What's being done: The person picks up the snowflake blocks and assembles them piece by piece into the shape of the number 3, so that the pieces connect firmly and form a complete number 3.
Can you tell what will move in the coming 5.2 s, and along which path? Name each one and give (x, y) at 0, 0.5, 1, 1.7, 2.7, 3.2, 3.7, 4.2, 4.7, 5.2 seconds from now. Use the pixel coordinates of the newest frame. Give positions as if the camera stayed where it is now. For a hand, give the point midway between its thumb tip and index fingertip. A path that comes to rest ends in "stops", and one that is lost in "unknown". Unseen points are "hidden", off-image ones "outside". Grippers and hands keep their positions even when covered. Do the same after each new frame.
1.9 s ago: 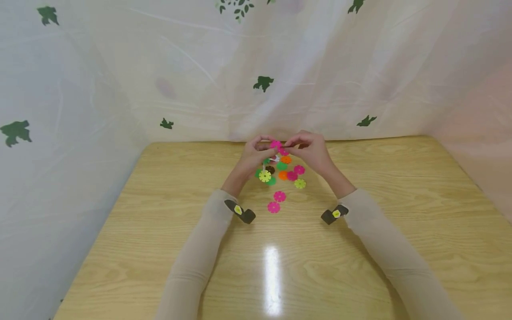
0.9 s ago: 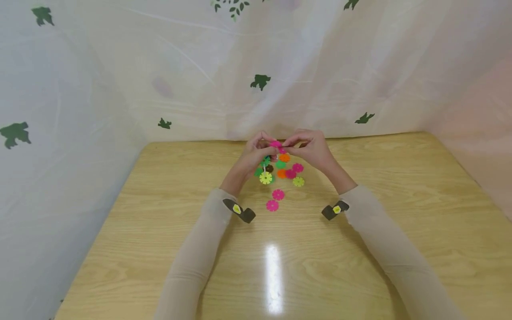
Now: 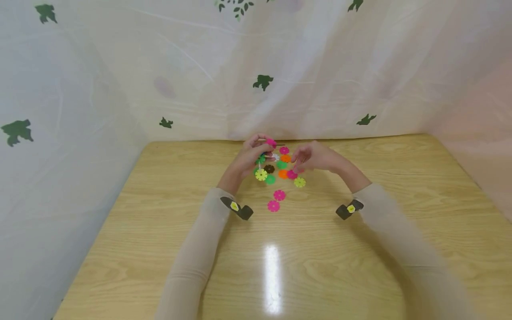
multicolored snowflake block chain: (262, 159) (262, 159) (262, 159) (261, 159) (262, 160) (263, 160) (263, 161) (263, 159) (265, 160) (269, 170)
yellow snowflake block: (300, 182) (298, 181) (300, 180) (294, 149) (290, 148) (289, 148) (290, 150) (289, 149) (287, 146) (286, 150)
left hand: (273, 144) (273, 145) (272, 145) (272, 145) (274, 146) (275, 146) (275, 147) (275, 146) (275, 143) (283, 151)
right hand: (295, 166) (301, 182) (302, 180) (295, 147) (291, 146) stops

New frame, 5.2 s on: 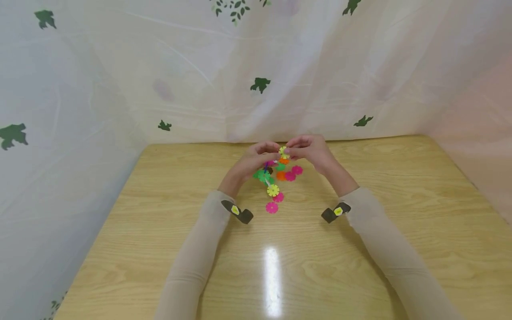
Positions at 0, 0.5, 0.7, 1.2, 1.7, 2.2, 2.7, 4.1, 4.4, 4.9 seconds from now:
multicolored snowflake block chain: (267, 172) (259, 167) (258, 167) (258, 166) (257, 166) (264, 171) (266, 171) (267, 174) (267, 173) (263, 169)
yellow snowflake block: (283, 152) (273, 147) (271, 148) (268, 147) (264, 146) (271, 149) (273, 151) (275, 153) (273, 151) (265, 146)
pink snowflake block: (278, 197) (278, 197) (278, 197) (278, 196) (288, 193) (283, 157) (284, 151) (284, 152) (283, 151) (274, 145)
left hand: (281, 152) (270, 149) (268, 149) (267, 149) (264, 147) (272, 150) (274, 150) (278, 153) (275, 153) (268, 149)
right hand: (287, 148) (285, 165) (283, 184) (278, 198) (288, 194) (286, 157) (284, 150) (285, 154) (282, 152) (277, 190)

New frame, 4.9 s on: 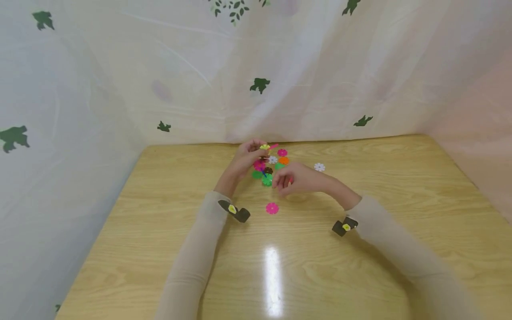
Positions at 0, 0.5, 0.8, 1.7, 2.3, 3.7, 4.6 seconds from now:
multicolored snowflake block chain: (263, 170) (263, 170) (263, 171) (264, 170) (265, 172) (274, 173) (276, 182)
yellow snowflake block: (265, 147) (265, 147) (265, 147) (267, 148) (269, 149) (273, 152) (271, 171)
pink snowflake block: (274, 146) (273, 146) (274, 146) (276, 148) (278, 149) (281, 152) (275, 164)
pink snowflake block: (272, 208) (275, 211) (284, 206) (291, 145) (288, 146) (287, 145) (279, 156)
left hand: (268, 149) (268, 149) (268, 149) (270, 150) (272, 151) (278, 154) (279, 155)
right hand: (277, 191) (275, 214) (284, 209) (292, 144) (290, 144) (289, 143) (282, 153)

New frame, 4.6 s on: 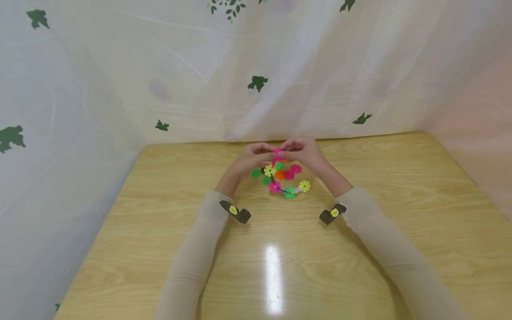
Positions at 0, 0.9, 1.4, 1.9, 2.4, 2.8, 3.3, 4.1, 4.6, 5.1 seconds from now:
white snowflake block: (318, 166) (318, 166) (317, 166) (316, 164) (293, 154) (287, 153) (287, 156) (284, 155) stops
right hand: (280, 151) (314, 155) (318, 164) (315, 163) (297, 152) (289, 152) (287, 155) (287, 156) (285, 156) (290, 153)

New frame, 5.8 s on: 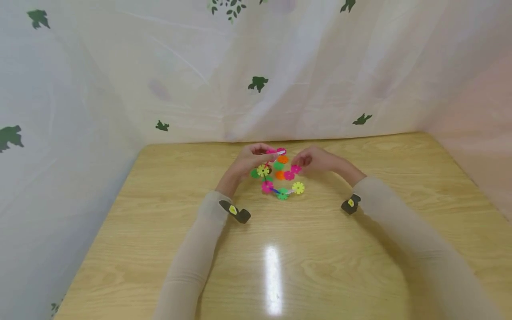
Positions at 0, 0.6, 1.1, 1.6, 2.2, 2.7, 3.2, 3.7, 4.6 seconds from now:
magenta snowflake block: (296, 169) (293, 150) (289, 148) (288, 148) (287, 147) (286, 147) (287, 147) (285, 148) (282, 149)
right hand: (297, 169) (294, 150) (291, 147) (291, 147) (290, 146) (289, 146) (290, 146) (287, 147) (287, 150)

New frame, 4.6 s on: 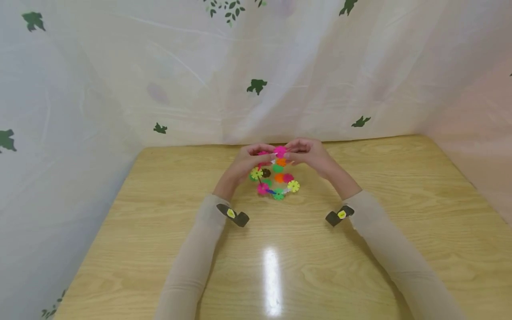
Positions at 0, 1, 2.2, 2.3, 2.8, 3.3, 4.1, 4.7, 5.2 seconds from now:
multicolored snowflake block chain: (261, 181) (257, 181) (254, 180) (254, 180) (254, 180) (254, 180) (252, 180) stops
magenta snowflake block: (288, 178) (287, 178) (291, 154) (290, 155) (290, 155) (289, 154) (287, 156) (282, 155) (281, 155)
right hand: (286, 152) (288, 177) (292, 153) (292, 154) (291, 154) (290, 155) (289, 156) (283, 176) (284, 177)

